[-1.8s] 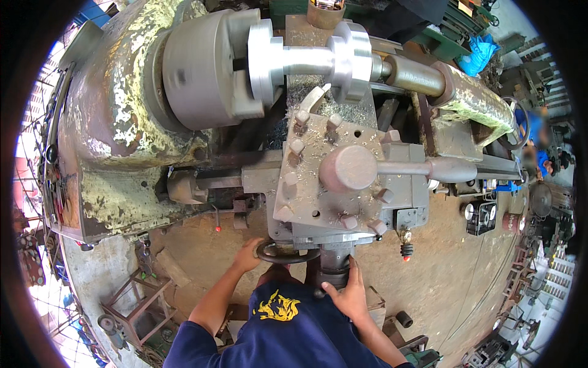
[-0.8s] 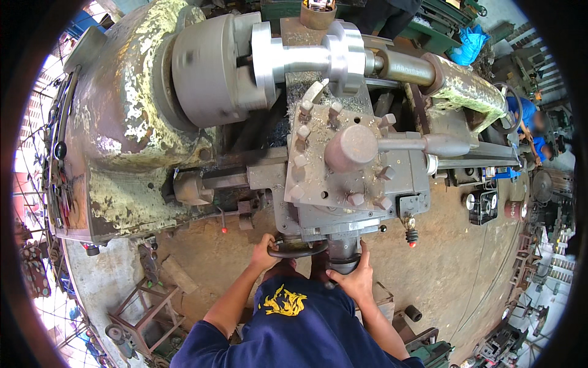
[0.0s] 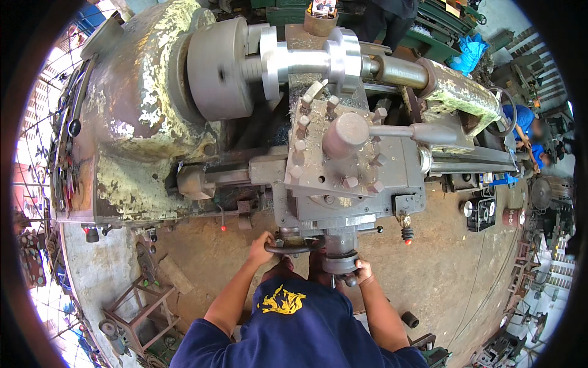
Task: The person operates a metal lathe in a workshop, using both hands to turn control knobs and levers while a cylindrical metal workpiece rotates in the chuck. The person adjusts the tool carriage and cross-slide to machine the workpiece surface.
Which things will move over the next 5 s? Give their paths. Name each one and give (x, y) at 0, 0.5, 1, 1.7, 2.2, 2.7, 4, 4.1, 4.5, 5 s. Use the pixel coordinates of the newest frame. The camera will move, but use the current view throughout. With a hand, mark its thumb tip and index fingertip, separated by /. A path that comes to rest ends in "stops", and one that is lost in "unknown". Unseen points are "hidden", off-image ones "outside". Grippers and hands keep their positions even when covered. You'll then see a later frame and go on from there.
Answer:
left hand: (274, 244)/(272, 239) (275, 244)/(272, 240) (274, 242)/(271, 238) (274, 250)/(272, 242) (270, 250)/(271, 243) (275, 245)/(274, 237) (298, 249)/(284, 251) (299, 248)/(285, 251) stops
right hand: (356, 263)/(342, 245) (351, 264)/(350, 242) (352, 262)/(346, 239) (379, 226)/(373, 229) (368, 224)/(362, 229) (425, 211)/(422, 212) (420, 200)/(423, 201) stops

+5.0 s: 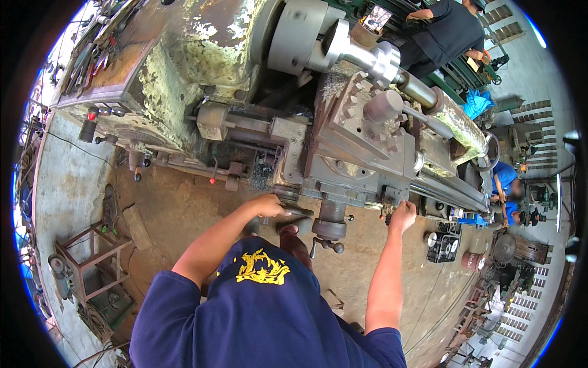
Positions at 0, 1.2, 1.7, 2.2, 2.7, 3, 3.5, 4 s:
left hand: (289, 215)/(272, 216) (295, 214)/(282, 204) (300, 214)/(290, 204) (293, 215)/(282, 204) (292, 216)/(280, 205) (292, 216)/(279, 204) stops

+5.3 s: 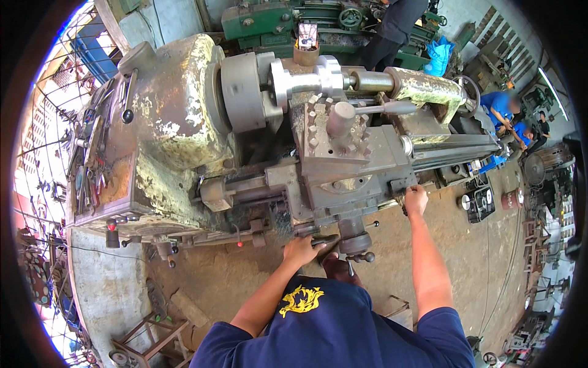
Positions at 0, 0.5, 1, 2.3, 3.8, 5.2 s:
left hand: (324, 246)/(310, 240) (324, 246)/(308, 241) (316, 246)/(302, 236) (313, 249)/(304, 240) (301, 250)/(297, 245) (299, 249)/(296, 244)

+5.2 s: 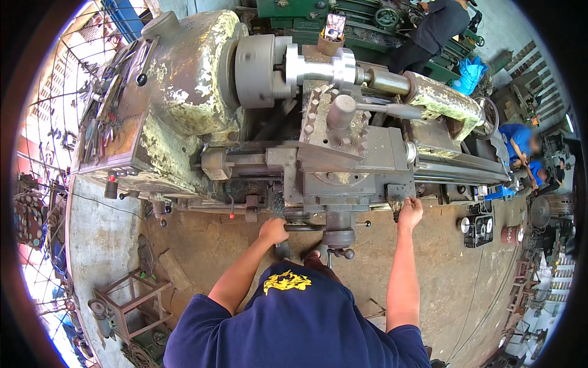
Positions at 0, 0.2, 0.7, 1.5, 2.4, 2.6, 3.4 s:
right hand: (408, 197)/(408, 199) (408, 198)/(408, 199) (407, 198)/(408, 199) (408, 198)/(408, 199) (408, 198)/(408, 199) (408, 198)/(408, 199) (376, 220)/(376, 221)

